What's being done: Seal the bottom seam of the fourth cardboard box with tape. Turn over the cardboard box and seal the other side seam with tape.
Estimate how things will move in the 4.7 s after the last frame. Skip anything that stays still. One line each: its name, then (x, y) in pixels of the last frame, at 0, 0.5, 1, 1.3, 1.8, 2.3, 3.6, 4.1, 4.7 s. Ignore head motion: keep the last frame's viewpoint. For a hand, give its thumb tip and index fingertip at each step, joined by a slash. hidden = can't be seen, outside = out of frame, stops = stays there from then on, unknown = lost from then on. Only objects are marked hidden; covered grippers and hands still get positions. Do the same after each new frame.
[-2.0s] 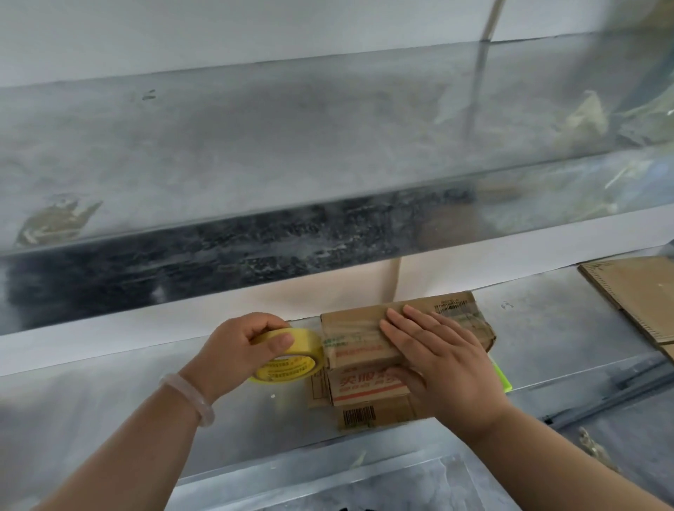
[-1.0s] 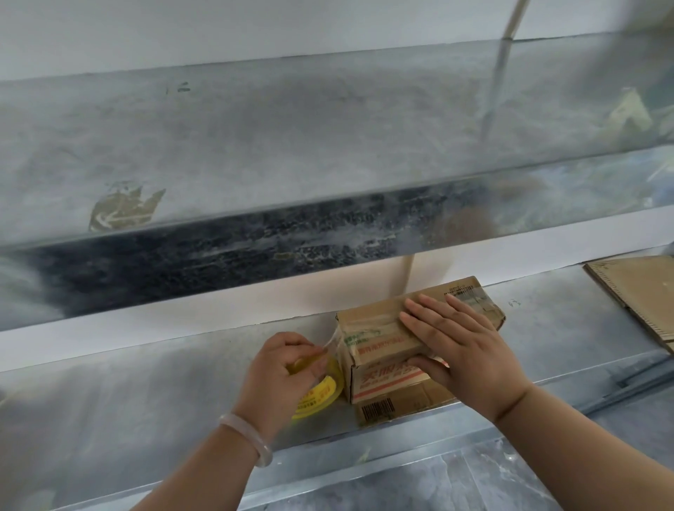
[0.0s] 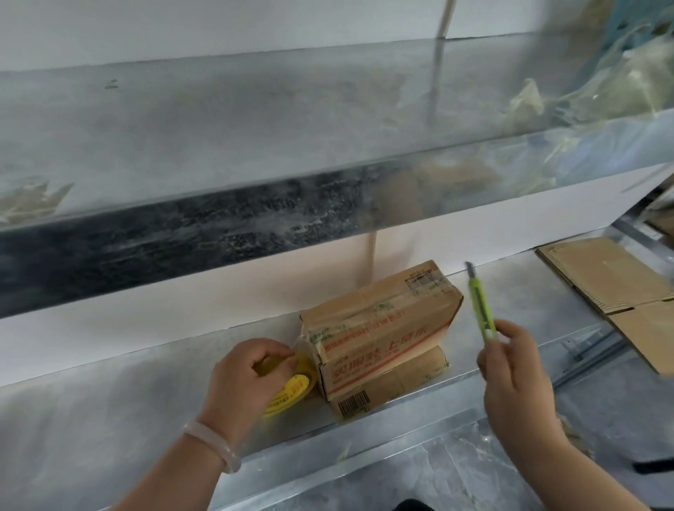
small cardboard box with red print: (381, 337) (381, 337) (381, 337) (381, 337) (381, 337) (381, 337) (413, 325) (427, 326) (434, 324)
yellow tape roll: (284, 384) (282, 380) (282, 379) (265, 365) (251, 379) (258, 385) stops
green utility knife: (481, 308) (303, 358) (303, 357) (303, 369) (476, 335) (502, 312) (512, 320) stops
left hand: (297, 358)/(297, 355) (299, 355)/(297, 355) (295, 351)/(295, 350) (270, 353)/(270, 355) (282, 393)/(283, 399) (299, 400)/(299, 398) (341, 304)/(315, 284) (397, 319)/(380, 293) (411, 318)/(348, 287)
right hand: (486, 340)/(478, 325) (343, 403)/(310, 346) (345, 401)/(302, 341) (354, 404)/(305, 348) (492, 361)/(484, 331) (521, 326)/(508, 312) (439, 272)/(442, 257) (438, 302)/(416, 284) (445, 300)/(425, 265)

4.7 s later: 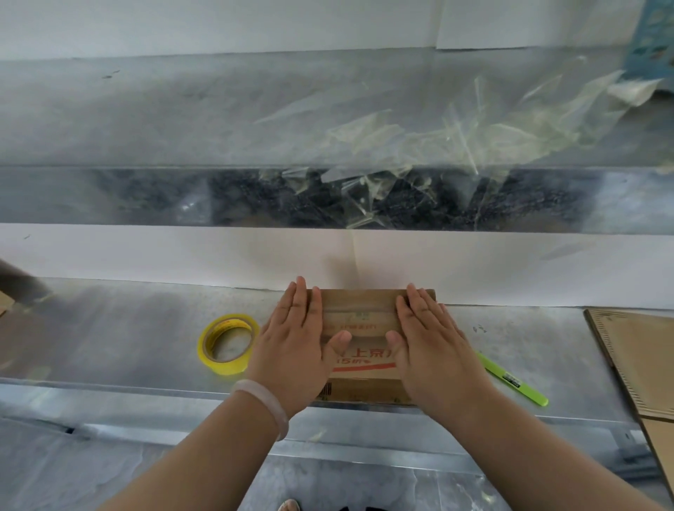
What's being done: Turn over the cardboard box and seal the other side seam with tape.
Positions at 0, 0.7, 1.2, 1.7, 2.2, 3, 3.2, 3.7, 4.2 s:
small cardboard box with red print: (364, 341) (396, 327) (343, 319) (328, 313) (321, 318) stops
yellow tape roll: (230, 343) (230, 343) (230, 343) (230, 343) (226, 343) (176, 346) (168, 346) (117, 396) (181, 367)
left hand: (344, 328)/(314, 282) (399, 367)/(367, 277) (358, 402)/(296, 320) (304, 376)/(287, 300) (219, 387)/(237, 360) (158, 361)/(195, 323) (161, 357)/(199, 319) (99, 394)/(153, 345) (178, 378)/(219, 326)
right hand: (389, 323)/(398, 284) (435, 343)/(448, 288) (356, 390)/(339, 339) (339, 352)/(331, 307) (299, 387)/(312, 332) (205, 341)/(199, 348) (194, 341)/(189, 351) (247, 343)/(240, 343) (357, 346)/(352, 345)

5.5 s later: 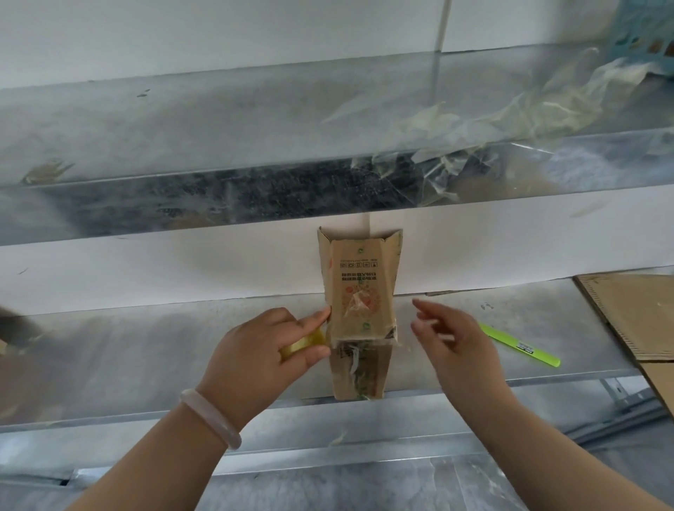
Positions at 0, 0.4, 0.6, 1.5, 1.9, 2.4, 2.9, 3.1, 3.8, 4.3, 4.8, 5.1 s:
yellow tape roll: (301, 343) (298, 342) (303, 345) (266, 353) (248, 352) (275, 359) (285, 379) (283, 381) (276, 379) (282, 377) (265, 354) (261, 352)
green utility knife: (516, 345) (516, 345) (516, 345) (516, 345) (516, 345) (516, 345) (494, 352) (487, 355) (295, 379) (316, 372) (304, 395) (441, 431)
left hand: (327, 342)/(331, 303) (326, 343)/(330, 305) (331, 342)/(333, 307) (291, 370)/(307, 326) (279, 384)/(302, 319) (295, 350)/(303, 350) (297, 365)/(310, 355) (298, 367)/(309, 349) (297, 357)/(296, 357) (302, 349)/(299, 354) (272, 341)/(275, 335) (263, 342)/(268, 341)
right hand: (412, 319)/(410, 300) (378, 347)/(360, 311) (360, 359)/(390, 291) (337, 339)/(339, 312) (335, 341)/(339, 313) (383, 337)/(384, 292) (510, 363)/(514, 352) (510, 368)/(507, 375) (314, 451)/(305, 381) (333, 426)/(321, 359) (328, 450)/(309, 382) (435, 479)/(438, 431)

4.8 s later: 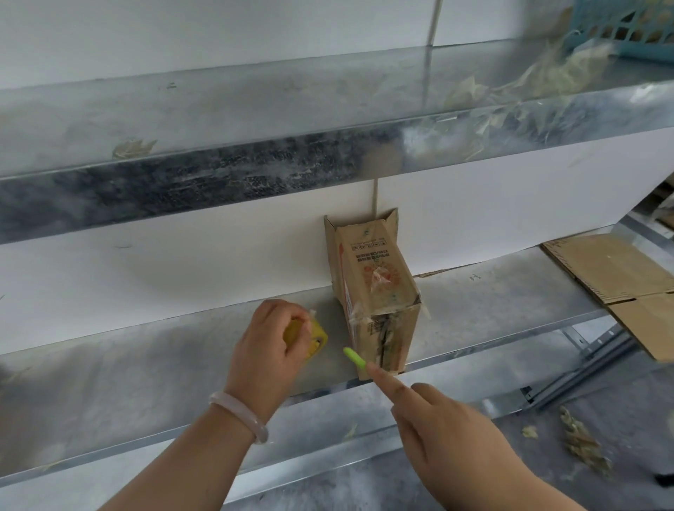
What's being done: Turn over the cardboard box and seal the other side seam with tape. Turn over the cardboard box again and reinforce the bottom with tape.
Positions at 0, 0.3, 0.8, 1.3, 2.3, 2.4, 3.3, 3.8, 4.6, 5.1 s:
small cardboard box with red print: (373, 291) (373, 291) (373, 291) (373, 291) (371, 288) (372, 286) (367, 291) (413, 281) (383, 285) (380, 287)
yellow tape roll: (303, 336) (287, 343) (283, 358) (290, 364) (290, 364) (290, 364) (290, 364) (290, 364) (286, 363) (304, 290)
green utility knife: (358, 360) (485, 358) (449, 295) (445, 280) stops
left hand: (307, 324)/(306, 319) (288, 333)/(289, 333) (313, 370)/(316, 376) (343, 306)/(321, 281) (358, 305)/(345, 275) (361, 307)/(343, 276) (406, 305)/(392, 263) (366, 340)/(350, 324) (299, 391)/(301, 381) (306, 302)/(311, 278)
right hand: (389, 407)/(365, 345) (492, 406)/(488, 364) (470, 323)/(457, 298) (440, 296)/(434, 257) (412, 291)/(384, 285) (412, 283)/(383, 283) (439, 320)/(435, 309) (475, 322)/(507, 250) (405, 345)/(397, 278) (320, 284)/(312, 254)

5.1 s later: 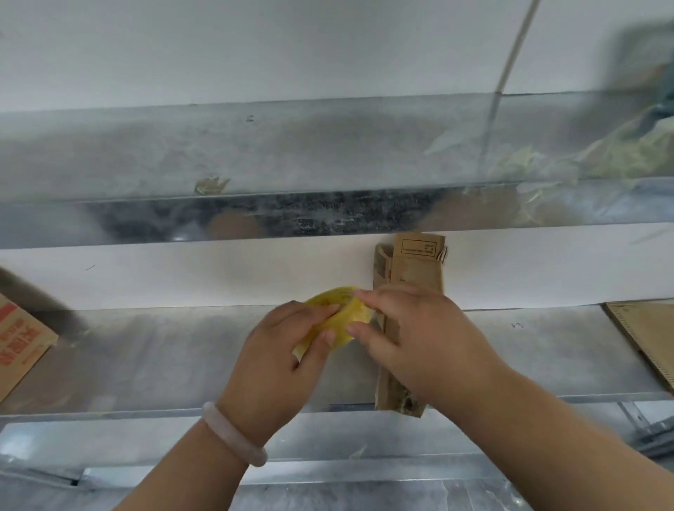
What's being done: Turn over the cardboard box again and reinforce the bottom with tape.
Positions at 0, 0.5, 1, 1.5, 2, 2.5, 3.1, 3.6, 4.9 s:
yellow tape roll: (332, 319) (326, 319) (309, 344) (328, 339) (353, 337) (366, 344) (368, 343) hidden (347, 342)
left hand: (332, 328)/(341, 306) (342, 331)/(351, 305) (329, 338)/(348, 300) (351, 352)/(369, 299) (375, 350)/(389, 309) (380, 353)/(392, 310) (392, 355)/(396, 315) (399, 345)/(406, 331) (363, 356)/(367, 322)
right hand: (347, 316)/(346, 283) (361, 304)/(361, 307) (391, 307)/(382, 323) (470, 331)/(463, 343) (479, 351)/(470, 360) (449, 359)/(457, 358) (434, 354)/(429, 326) (428, 354)/(427, 324) (444, 356)/(433, 325)

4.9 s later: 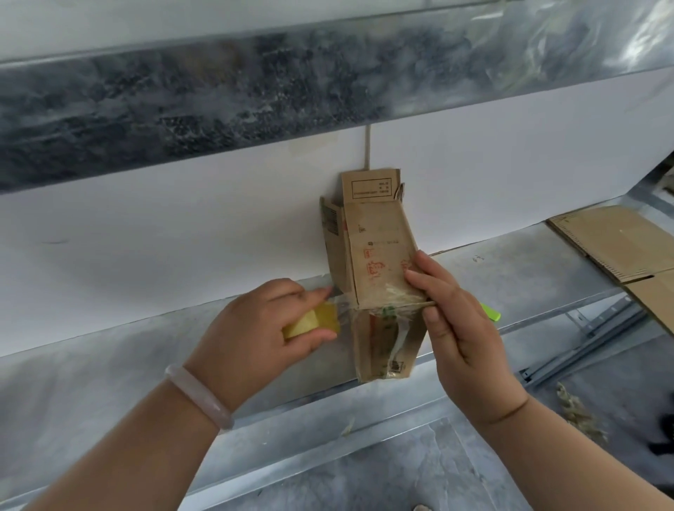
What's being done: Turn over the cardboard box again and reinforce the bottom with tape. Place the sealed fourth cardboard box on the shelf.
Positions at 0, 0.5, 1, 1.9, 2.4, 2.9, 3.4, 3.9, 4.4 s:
small cardboard box with red print: (379, 272) (381, 271) (381, 271) (382, 274) (382, 274) (382, 274) (382, 274) (382, 274) (389, 260)
yellow tape roll: (311, 319) (307, 323) (305, 339) (314, 341) (309, 341) (313, 365) (284, 325) (278, 359) (301, 357)
green utility knife: (484, 310) (484, 310) (484, 310) (460, 287) (367, 344) (373, 358) (510, 309) (443, 303) (484, 304)
left hand: (334, 330)/(329, 289) (336, 340)/(316, 303) (326, 333)/(319, 303) (334, 333)/(328, 315) (326, 321)/(327, 319) (329, 316)/(330, 320) (293, 331)/(291, 336) (319, 372)/(313, 340) (385, 281)/(346, 242)
right hand: (429, 304)/(409, 272) (430, 304)/(410, 272) (429, 301)/(410, 269) (476, 306)/(472, 315) (402, 436)/(369, 347) (419, 411)/(384, 328) (525, 351)/(529, 337) (454, 315)/(449, 287) (409, 285)/(410, 242)

